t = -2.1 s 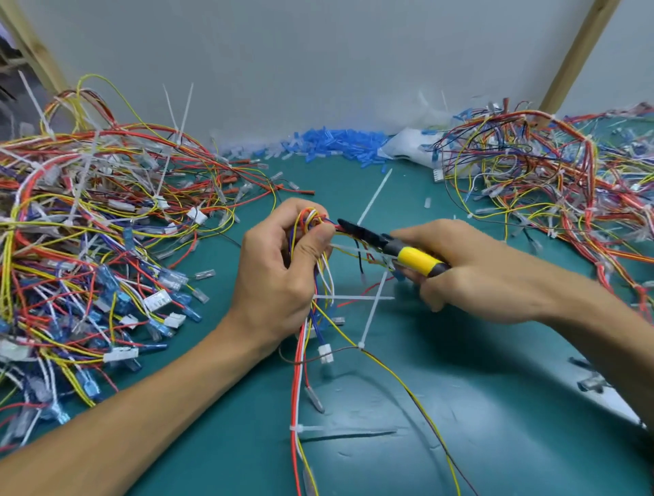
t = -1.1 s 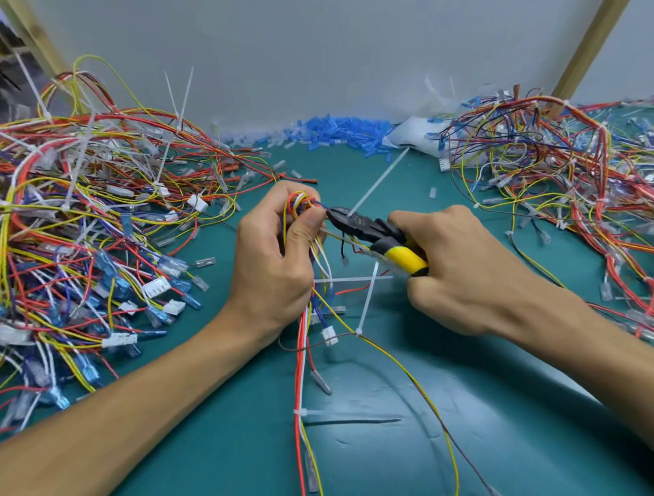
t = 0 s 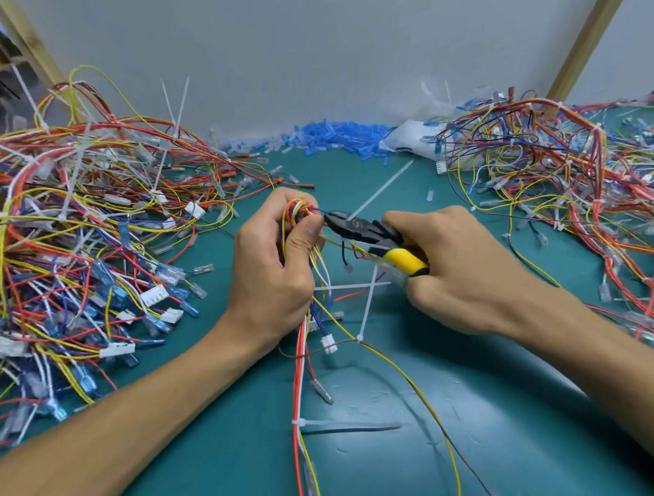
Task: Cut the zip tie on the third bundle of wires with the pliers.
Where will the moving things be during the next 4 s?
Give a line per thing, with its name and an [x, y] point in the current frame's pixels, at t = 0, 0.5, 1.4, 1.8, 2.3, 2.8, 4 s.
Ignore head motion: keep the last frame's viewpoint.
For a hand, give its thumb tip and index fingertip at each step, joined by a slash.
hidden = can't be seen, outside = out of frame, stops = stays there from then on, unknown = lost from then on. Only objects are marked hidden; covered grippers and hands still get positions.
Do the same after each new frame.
right hand: [423, 271]/[414, 251] [417, 261]/[424, 249] [419, 270]/[414, 256] [415, 273]/[410, 248] [414, 276]/[418, 255] [407, 271]/[418, 255] [403, 273]/[406, 256]

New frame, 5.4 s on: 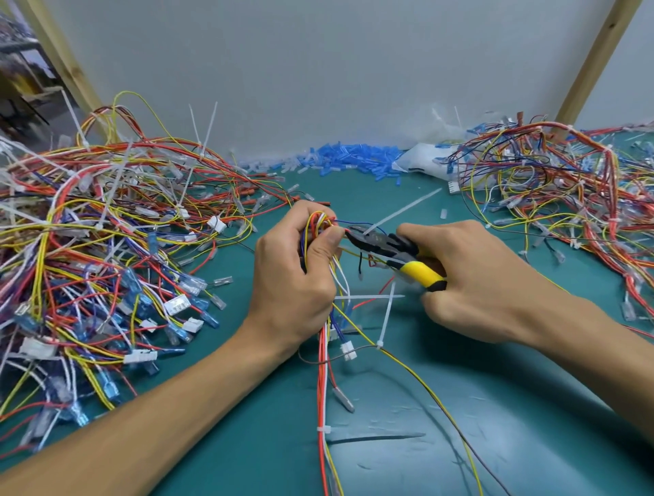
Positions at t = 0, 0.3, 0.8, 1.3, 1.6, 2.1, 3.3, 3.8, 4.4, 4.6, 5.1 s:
yellow and black cutting pliers: [402, 258] [399, 262] [402, 260] [407, 256] [406, 252] [411, 254] [410, 247] [411, 245] [404, 261] [404, 262] [412, 260]
zip-tied bundle of multicolored wires: [331, 309] [330, 309] [327, 308] [322, 308] [321, 310] [317, 314] [328, 303] [329, 300] [336, 308] [339, 324] [335, 323]
left hand: [334, 220]/[331, 233] [335, 221]/[340, 231] [335, 220]/[338, 231] [341, 224]/[353, 243] [339, 226]/[342, 251] [346, 223]/[327, 259] [355, 230]/[350, 223] [357, 227]/[354, 216] [396, 239]/[365, 232] [404, 261]/[359, 235] [366, 255]/[350, 234]
right hand: [435, 284]/[429, 267] [432, 291]/[423, 273] [429, 282]/[428, 271] [417, 270]/[431, 268] [415, 271]/[433, 267] [420, 266]/[437, 262] [424, 267]/[438, 261] [428, 285]/[433, 269] [431, 304]/[418, 287] [433, 311]/[427, 288] [453, 325]/[426, 306]

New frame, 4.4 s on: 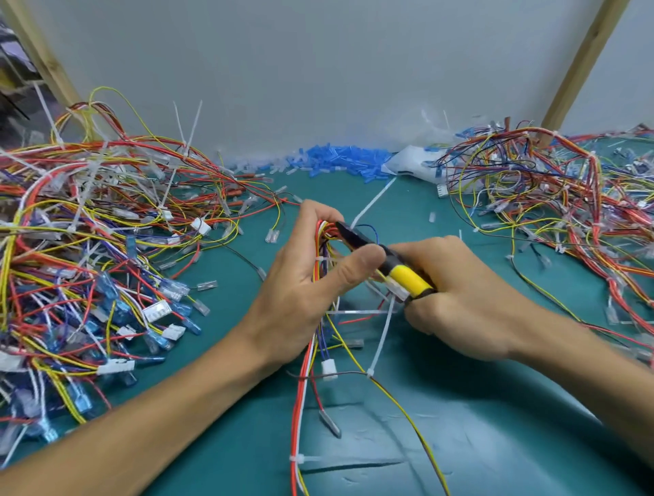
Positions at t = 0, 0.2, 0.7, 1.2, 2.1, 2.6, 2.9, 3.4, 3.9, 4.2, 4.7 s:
yellow and black cutting pliers: [391, 266] [392, 267] [400, 266] [397, 255] [403, 254] [404, 254] [406, 258] [403, 260] [401, 261] [400, 267] [420, 230]
zip-tied bundle of multicolored wires: [322, 315] [325, 331] [321, 330] [335, 333] [338, 333] [335, 334] [336, 336] [334, 336] [334, 335] [335, 342] [329, 329]
left hand: [383, 244]/[352, 236] [391, 267]/[346, 240] [353, 260]/[337, 238] [361, 248]/[344, 264] [351, 251]/[330, 259] [346, 252]/[333, 253] [348, 254]/[335, 257] [348, 255]/[331, 262] [349, 256]/[329, 262] [350, 263]/[333, 269] [348, 242]/[323, 260]
right hand: [418, 310]/[405, 293] [420, 316]/[415, 293] [440, 332]/[413, 312] [418, 299]/[402, 283] [436, 289]/[411, 254] [433, 286]/[421, 256] [426, 276]/[431, 268] [420, 272]/[426, 271] [419, 283]/[414, 272] [416, 280]/[415, 280] [428, 260]/[437, 254]

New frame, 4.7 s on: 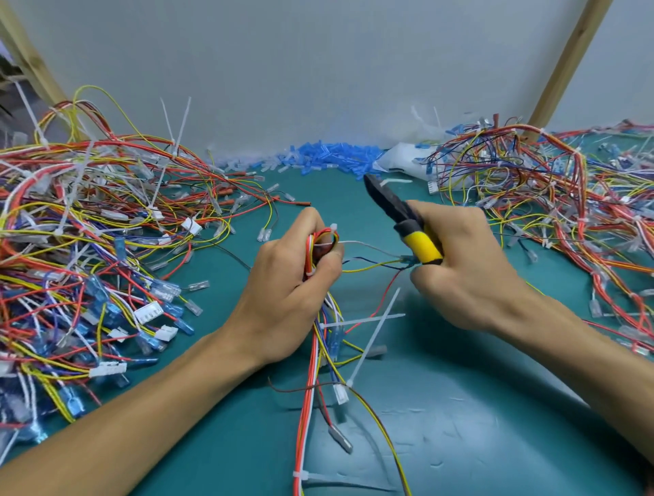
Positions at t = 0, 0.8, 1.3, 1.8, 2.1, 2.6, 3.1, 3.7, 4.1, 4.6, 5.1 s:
yellow and black cutting pliers: [411, 228] [391, 236] [473, 186] [446, 199] [414, 233] [488, 187] [393, 240] [427, 212] [441, 202] [439, 206] [457, 194]
zip-tied bundle of multicolored wires: [322, 327] [311, 306] [330, 311] [323, 302] [319, 302] [340, 300] [342, 303] [365, 307] [376, 311] [400, 308] [362, 329]
left hand: [340, 241]/[315, 260] [314, 203]/[325, 224] [353, 250]/[345, 248] [336, 237]/[347, 238] [331, 242]/[331, 194] [348, 245]/[326, 190] [347, 242]/[349, 207] [390, 269]/[348, 238] [392, 281]/[369, 230] [421, 297]/[337, 249] [371, 282]/[348, 248]
right hand: [418, 258]/[427, 252] [369, 270]/[359, 257] [418, 208]/[443, 204] [408, 238]/[404, 212] [382, 249]/[374, 229] [443, 206]/[445, 176] [372, 260]/[362, 239] [366, 249]/[386, 218] [380, 237]/[397, 208] [374, 251]/[391, 213] [384, 231]/[419, 202]

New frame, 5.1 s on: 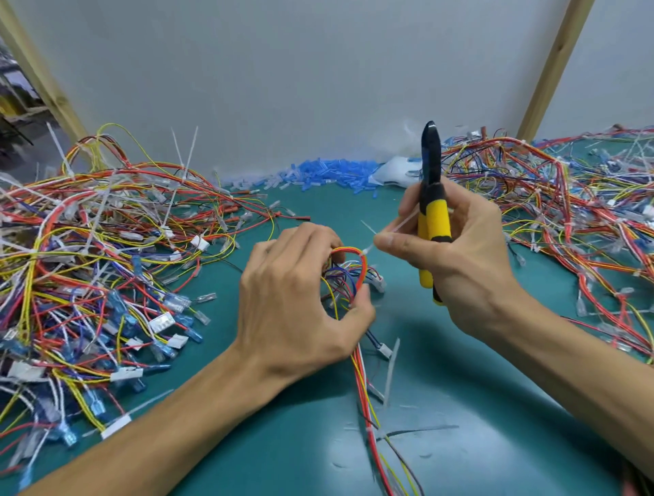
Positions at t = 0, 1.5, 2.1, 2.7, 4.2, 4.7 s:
yellow and black cutting pliers: [434, 207] [393, 274] stops
zip-tied bundle of multicolored wires: [355, 332] [336, 331] [329, 326] stops
left hand: [363, 289]/[341, 258] [341, 260]/[324, 284] [339, 262]/[318, 278] [341, 259]/[327, 273] [337, 257]/[319, 275] [339, 259]/[324, 274]
right hand: [372, 241]/[401, 214] [402, 308]/[375, 288] [411, 293]/[391, 275] [410, 289]/[411, 281] [397, 286]/[401, 274] [400, 293]/[404, 274]

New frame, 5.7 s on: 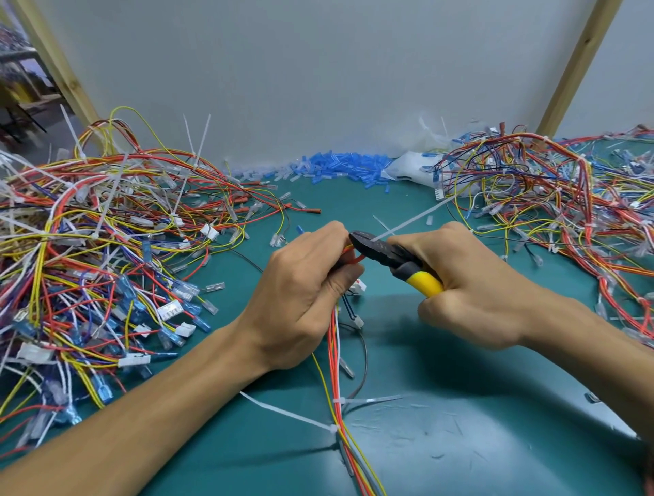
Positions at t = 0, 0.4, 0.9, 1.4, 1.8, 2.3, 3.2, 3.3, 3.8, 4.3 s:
yellow and black cutting pliers: [409, 269] [410, 269] [411, 268] [406, 263] [397, 259] [460, 205] [422, 216] [422, 211] [436, 204] [401, 227]
zip-tied bundle of multicolored wires: [334, 322] [336, 324] [336, 323] [338, 329] [337, 323] [335, 321] [325, 304] stops
left hand: [352, 255]/[336, 269] [354, 254]/[338, 267] [354, 256]/[338, 268] [356, 252]/[334, 269] [356, 247]/[328, 270] [350, 245]/[324, 270] [331, 227]/[313, 256] [331, 226]/[314, 256] [330, 227]/[314, 255] [336, 231]/[315, 259]
right hand: [426, 298]/[430, 280] [425, 289]/[429, 277] [432, 287]/[428, 276] [419, 276]/[420, 273] [374, 259]/[391, 262] [426, 214]/[444, 223] [413, 231]/[379, 233] [388, 228]/[412, 233] [406, 234]/[409, 213] [369, 262]/[410, 225]

